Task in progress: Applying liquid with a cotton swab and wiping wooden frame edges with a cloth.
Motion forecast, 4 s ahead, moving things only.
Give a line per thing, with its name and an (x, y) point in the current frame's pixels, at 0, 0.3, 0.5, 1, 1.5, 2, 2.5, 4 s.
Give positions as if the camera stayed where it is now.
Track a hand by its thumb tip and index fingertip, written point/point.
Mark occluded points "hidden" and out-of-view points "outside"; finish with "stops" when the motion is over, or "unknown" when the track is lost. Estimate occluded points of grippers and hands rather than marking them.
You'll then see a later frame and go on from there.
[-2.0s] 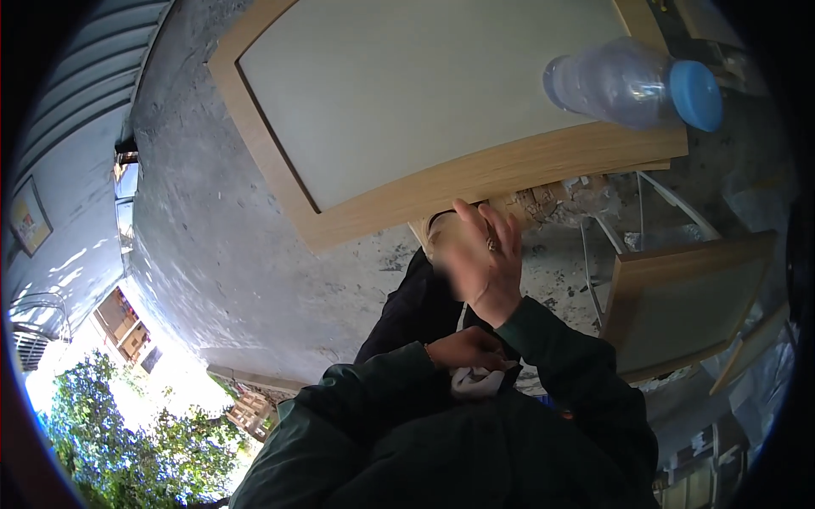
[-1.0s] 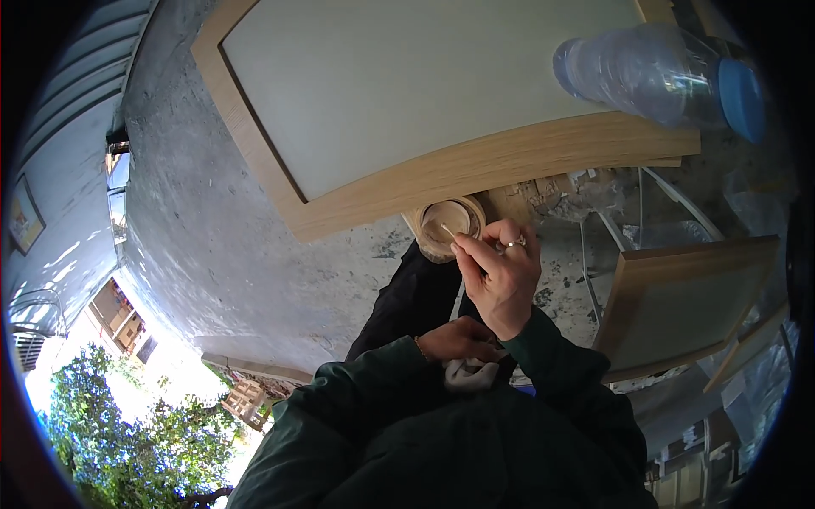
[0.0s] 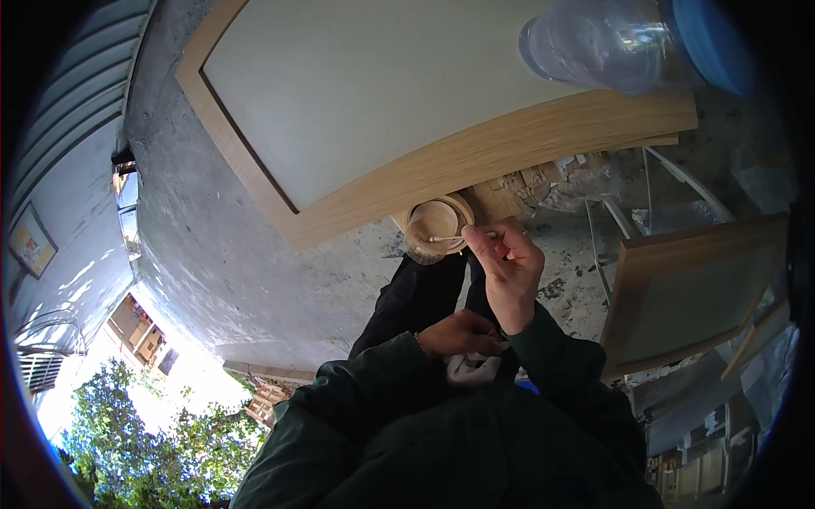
cotton swab: (450, 238) (453, 243) (463, 244) (602, 306) (699, 344) (741, 330) (770, 263) (772, 241)
white cloth: (471, 368) (469, 367) (468, 366) (455, 356) (556, 344) (723, 270) (745, 252) (753, 258)
left hand: (499, 346)/(493, 349) (499, 347)/(492, 349) (494, 348)/(494, 345) (482, 344)/(481, 343) (574, 325)/(572, 319) (734, 257)/(735, 246) (751, 241)/(756, 238) (751, 250)/(760, 247)
right hand: (470, 232)/(475, 237) (471, 231)/(470, 243) (483, 236)/(479, 252) (630, 284)/(619, 298) (704, 349)/(694, 350) (737, 335)/(742, 329) (768, 267)/(768, 264) (767, 246)/(770, 249)

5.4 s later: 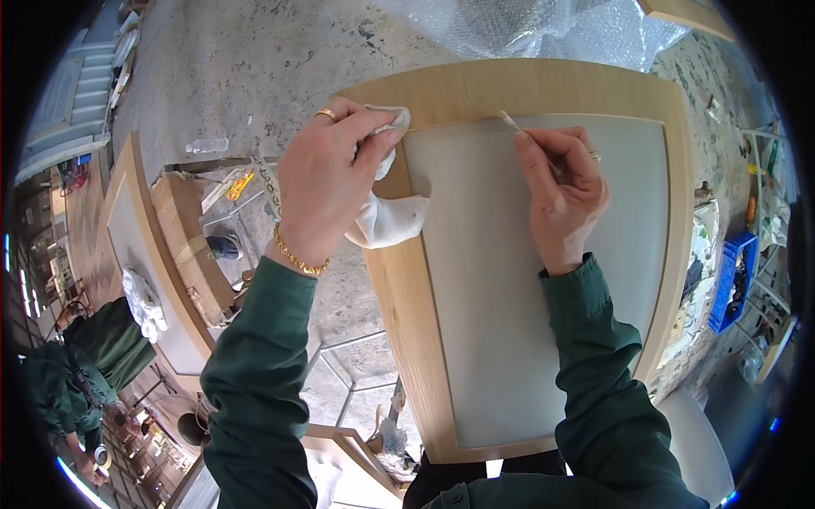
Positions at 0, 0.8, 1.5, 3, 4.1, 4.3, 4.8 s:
cotton swab: (513, 125) (510, 125) (508, 125) (603, 120) (688, 173) (716, 220) hidden
white cloth: (383, 204) (386, 201) (389, 196) (442, 184) (441, 188) (543, 289) (614, 382)
left hand: (395, 136)/(391, 121) (394, 136)/(397, 124) (401, 125)/(410, 121) (470, 121)/(480, 114) (458, 121)/(454, 119) (537, 222)/(537, 211) (618, 348)/(620, 347)

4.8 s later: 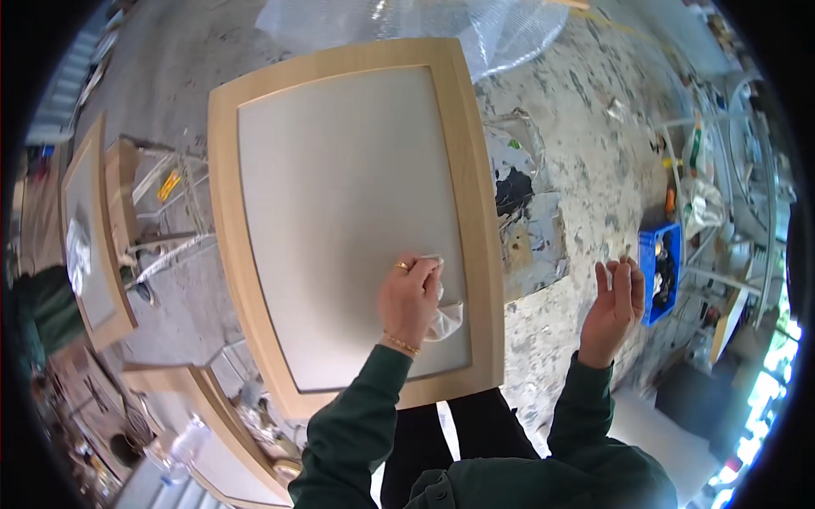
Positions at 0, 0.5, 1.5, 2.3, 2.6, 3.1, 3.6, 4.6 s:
cotton swab: hidden hidden (468, 52) (248, 90) (238, 106) (240, 112) (242, 111) (241, 71)
white cloth: (442, 309) (436, 313) (438, 297) (430, 216) (429, 216) hidden hidden (306, 119)
left hand: (435, 269)/(435, 266) (419, 268)/(416, 267) (425, 271)/(421, 272) (402, 219)/(394, 217) (402, 220)/(396, 220) unknown
right hand: (626, 271)/(626, 260) (630, 206)/(624, 200) (475, 46)/(468, 48) (249, 85)/(252, 86) (237, 103)/(241, 101) (238, 109)/(243, 104) (240, 109)/(244, 104) (246, 68)/(248, 71)

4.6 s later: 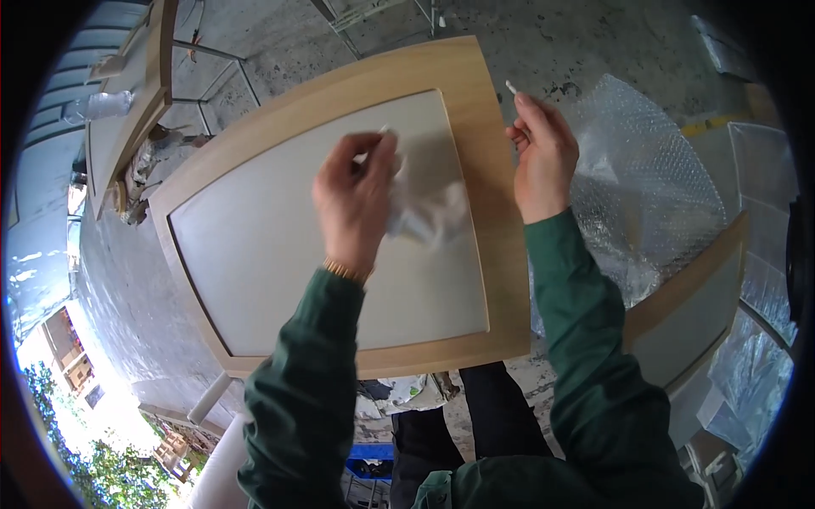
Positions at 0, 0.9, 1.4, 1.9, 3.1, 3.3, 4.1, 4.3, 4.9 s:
cotton swab: (514, 90) (494, 100) (496, 101) (497, 104) (494, 109) (491, 108) (487, 107) stops
white cloth: (420, 210) (455, 162) (463, 178) (470, 199) (468, 175) (465, 160) (467, 158) (464, 155) (479, 278)
left hand: (389, 142)/(385, 145) (428, 94)/(418, 103) (436, 114)/(426, 123) (441, 140)/(437, 145) (433, 113)/(424, 126) (429, 99)/(420, 115) (425, 97)/(417, 111) (423, 92)/(416, 108) (461, 219)/(452, 230)
right hand: (517, 100)/(515, 100) (504, 108)/(507, 110) (504, 108)/(507, 110) (503, 111)/(507, 113) (502, 117)/(506, 118) (499, 117)/(503, 119) (496, 115)/(499, 112) (492, 112)/(497, 113) (495, 107)/(493, 110)

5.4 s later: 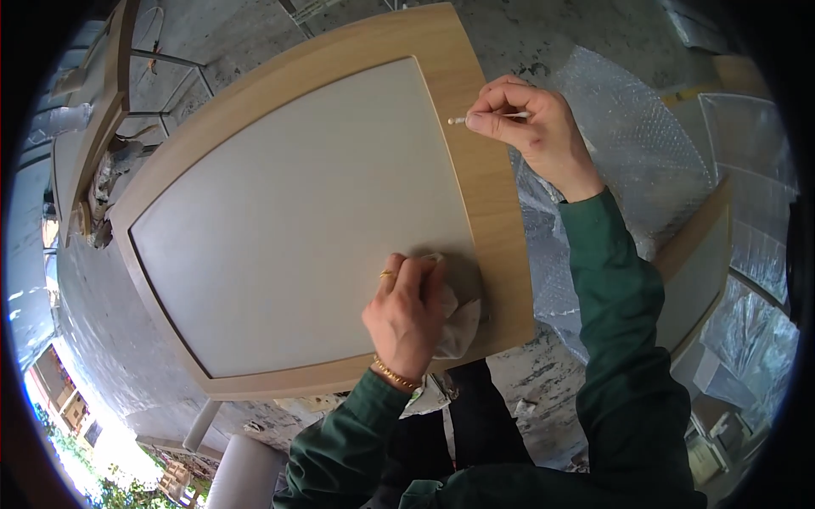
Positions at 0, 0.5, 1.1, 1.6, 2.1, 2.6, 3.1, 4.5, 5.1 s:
cotton swab: (466, 120) (506, 294) (508, 311) stops
white cloth: (456, 318) (403, 348) stops
left hand: (436, 267)/(430, 273) (378, 301)/(370, 311) (377, 296)/(369, 303) stops
right hand: (472, 121)/(479, 121) (510, 293)/(515, 294) (510, 312)/(517, 312) (510, 312)/(515, 310) (511, 314)/(517, 312) stops

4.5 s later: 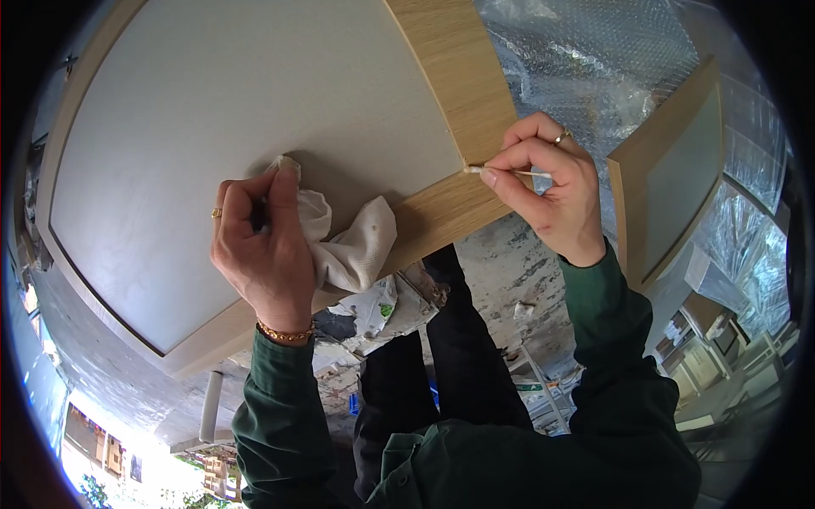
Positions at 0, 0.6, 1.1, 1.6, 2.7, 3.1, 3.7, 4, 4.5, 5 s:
cotton swab: (484, 171) (485, 167) (484, 159) (516, 99) (509, 98) (506, 97) (514, 94) stops
white cloth: (345, 239) (346, 237) (339, 244) (489, 221) (474, 230) (456, 247) (396, 248) (441, 268) (493, 241) (437, 272)
left hand: (288, 171)/(279, 189) (286, 167)/(278, 189) (280, 178)/(276, 187) (457, 166)/(447, 163) (454, 163)/(437, 167) (453, 169)/(435, 167) (426, 166)/(413, 165) (424, 206)/(415, 204) (462, 210)/(466, 161) (404, 252)/(414, 207)
right hand: (493, 173)/(502, 171) (495, 171)/(504, 168) (493, 161)/(502, 160) (530, 106)/(523, 101) (524, 106)/(517, 98) (520, 107)/(516, 103) (528, 103)/(522, 103) stops

